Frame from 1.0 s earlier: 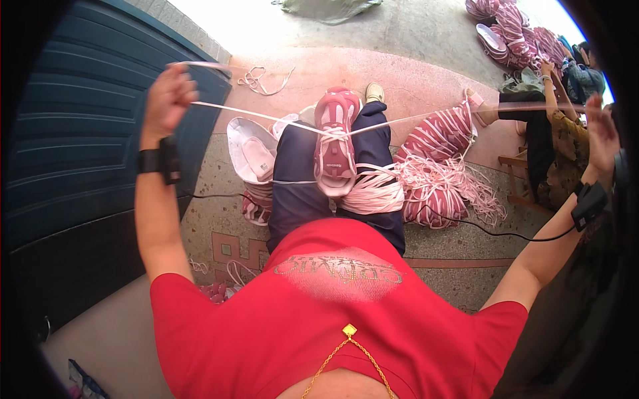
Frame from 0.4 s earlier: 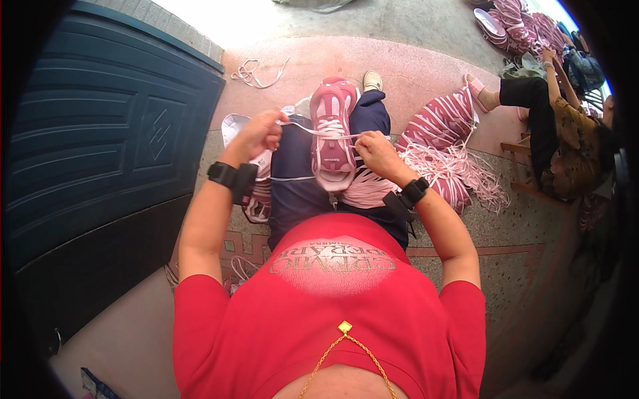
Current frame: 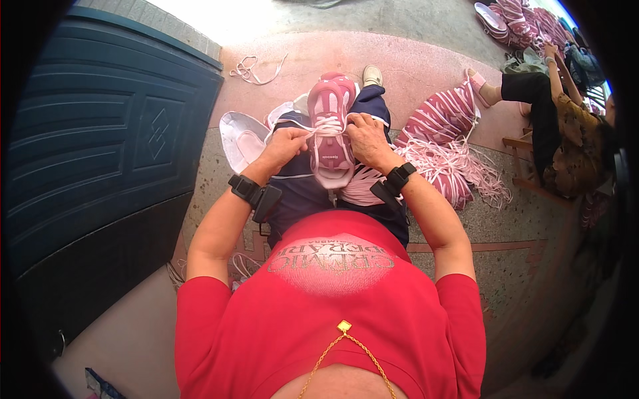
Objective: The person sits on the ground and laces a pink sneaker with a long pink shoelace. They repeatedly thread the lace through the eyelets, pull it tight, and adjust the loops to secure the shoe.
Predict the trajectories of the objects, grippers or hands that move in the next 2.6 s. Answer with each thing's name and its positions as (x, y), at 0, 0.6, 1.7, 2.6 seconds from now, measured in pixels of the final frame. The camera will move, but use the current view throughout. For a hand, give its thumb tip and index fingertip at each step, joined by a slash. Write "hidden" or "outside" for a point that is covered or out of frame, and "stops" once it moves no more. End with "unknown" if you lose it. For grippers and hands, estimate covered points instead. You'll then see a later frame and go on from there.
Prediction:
long pink shoelace: (329, 128) (328, 127) (330, 128) (346, 118)
left hand: (309, 137)/(312, 139) (304, 137)/(302, 139) (312, 144)/(309, 139) (349, 113)/(347, 112)
right hand: (352, 137)/(349, 130) (353, 133)/(354, 130) (351, 139)/(350, 131) (390, 102)/(384, 96)

